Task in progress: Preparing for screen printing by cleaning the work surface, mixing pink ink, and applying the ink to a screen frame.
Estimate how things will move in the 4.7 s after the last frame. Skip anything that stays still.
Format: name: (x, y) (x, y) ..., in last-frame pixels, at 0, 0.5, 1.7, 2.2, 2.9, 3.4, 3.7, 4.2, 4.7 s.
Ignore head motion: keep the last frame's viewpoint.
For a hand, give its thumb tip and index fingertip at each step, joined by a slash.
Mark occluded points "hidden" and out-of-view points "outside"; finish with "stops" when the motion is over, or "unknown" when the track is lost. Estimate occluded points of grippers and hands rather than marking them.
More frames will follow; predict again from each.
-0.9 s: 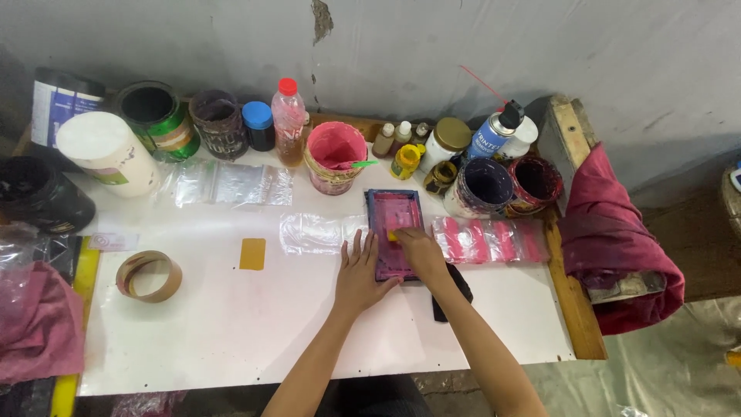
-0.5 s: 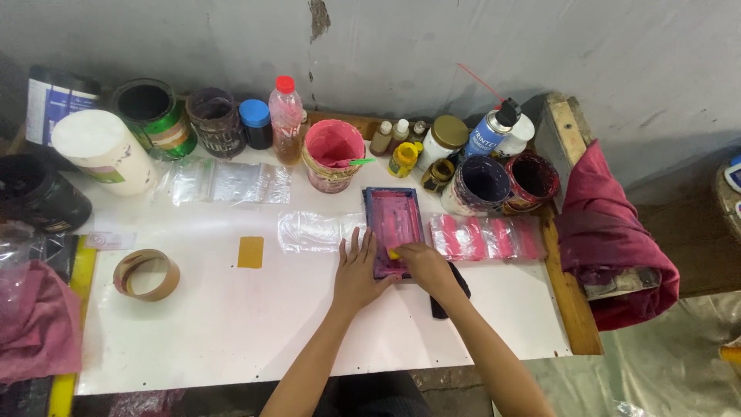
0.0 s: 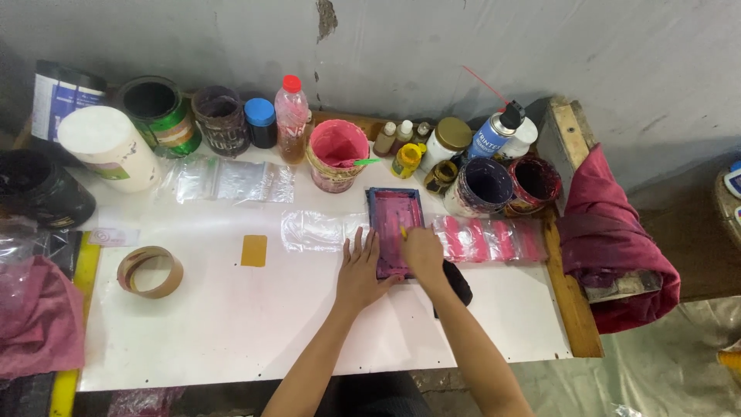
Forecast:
small yellow squeegee: (404, 233) (404, 223) (399, 208) (397, 213) (392, 219) (394, 249) (399, 240) (399, 207) (402, 245)
right hand: (401, 241)/(407, 244) (401, 230)/(408, 235) (392, 212)/(405, 216) (394, 213)/(400, 216) (397, 221)/(389, 214) (405, 252)/(395, 247) (404, 245)/(399, 241) (399, 209)/(395, 206) (409, 254)/(405, 249)

